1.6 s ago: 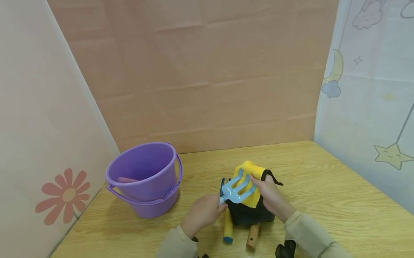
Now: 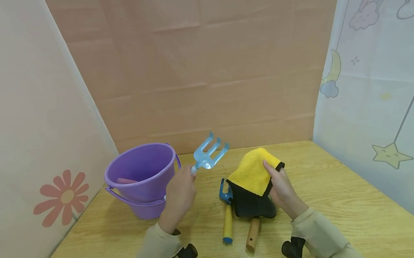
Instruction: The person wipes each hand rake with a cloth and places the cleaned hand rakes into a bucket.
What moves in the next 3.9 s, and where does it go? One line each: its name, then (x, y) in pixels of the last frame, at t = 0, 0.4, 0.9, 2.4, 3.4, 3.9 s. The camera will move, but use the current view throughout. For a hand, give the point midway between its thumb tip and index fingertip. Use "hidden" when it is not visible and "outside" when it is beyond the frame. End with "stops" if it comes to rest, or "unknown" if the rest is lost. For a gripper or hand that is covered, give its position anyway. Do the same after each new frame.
light blue hand rake: (197, 167) (174, 152) (145, 154) (150, 175) (133, 178) (125, 180)
yellow and black cloth: (254, 181) (255, 182) (253, 183) (251, 187) (250, 191) (249, 191)
left hand: (196, 176) (172, 162) (142, 166) (142, 176) (149, 180) (156, 166)
right hand: (266, 160) (267, 161) (264, 162) (262, 167) (266, 170) (266, 169)

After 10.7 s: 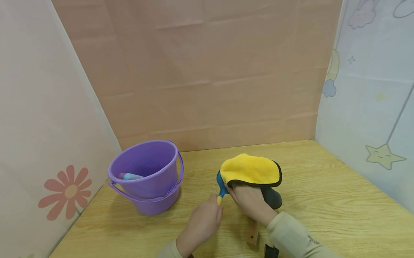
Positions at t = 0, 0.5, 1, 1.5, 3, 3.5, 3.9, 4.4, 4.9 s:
dark blue hand rake with yellow handle: (220, 198) (221, 197) (223, 198) (224, 196) (222, 198) (225, 197) (226, 197) (230, 200) (231, 201)
yellow and black cloth: (251, 172) (257, 170) (257, 169) (258, 167) (242, 176) (244, 175) (245, 173) (252, 171) (256, 169)
left hand: (223, 212) (225, 210) (227, 211) (227, 208) (227, 205) (229, 208) (230, 209) (232, 214) (233, 214)
right hand: (234, 192) (239, 186) (247, 179) (250, 175) (228, 201) (229, 197) (229, 193) (234, 185) (237, 180)

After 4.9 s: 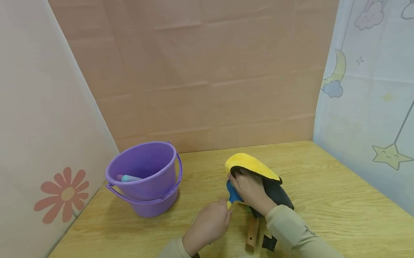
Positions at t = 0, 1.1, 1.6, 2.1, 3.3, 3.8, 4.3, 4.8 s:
dark blue hand rake with yellow handle: (230, 203) (232, 207) (226, 204) (214, 191) (219, 194) stops
yellow and black cloth: (256, 170) (252, 200) (251, 186) (249, 183) (242, 182) (245, 181) (245, 183) (253, 180)
left hand: (233, 216) (234, 220) (229, 217) (219, 203) (223, 207) stops
right hand: (236, 182) (252, 177) (266, 168) (252, 172) (238, 194) (244, 186) (246, 175) (264, 175)

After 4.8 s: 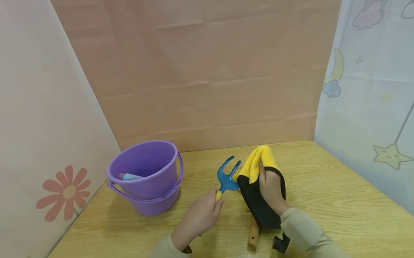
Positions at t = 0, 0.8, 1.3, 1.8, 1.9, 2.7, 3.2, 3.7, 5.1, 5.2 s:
dark blue hand rake with yellow handle: (221, 193) (222, 188) (226, 189) (227, 191) (228, 191) (231, 199) (231, 202) (229, 203) (227, 192) (227, 192)
yellow and black cloth: (254, 180) (253, 187) (247, 196) (246, 201) (246, 201) (250, 202) (254, 201) (256, 196) (253, 192) (253, 192)
left hand: (225, 204) (226, 197) (230, 198) (232, 200) (232, 200) (235, 211) (236, 213) (233, 211) (232, 205) (232, 205)
right hand: (265, 175) (264, 171) (258, 164) (259, 165) (258, 166) (262, 166) (265, 163) (266, 162) (268, 158) (267, 159)

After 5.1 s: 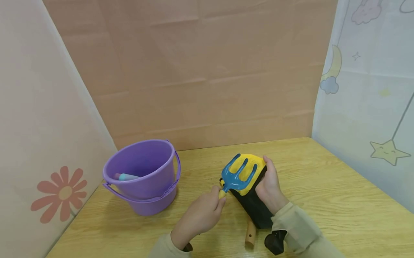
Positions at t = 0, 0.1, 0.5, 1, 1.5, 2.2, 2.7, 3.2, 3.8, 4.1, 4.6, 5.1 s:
dark blue hand rake with yellow handle: (224, 191) (223, 191) (223, 191) (223, 187) (228, 190) (228, 195) (224, 198) (223, 191) (225, 186) (227, 188) (229, 195) (228, 201)
yellow and black cloth: (250, 191) (249, 190) (247, 192) (241, 195) (244, 196) (249, 197) (252, 195) (250, 192) (241, 199) (241, 200) (244, 200) (248, 203)
left hand: (228, 204) (228, 204) (227, 203) (228, 199) (231, 203) (232, 209) (228, 211) (227, 204) (229, 197) (231, 198) (232, 208) (231, 213)
right hand: (264, 157) (264, 157) (261, 158) (254, 163) (257, 158) (257, 158) (261, 159) (261, 161) (251, 169) (257, 168) (260, 164) (261, 166)

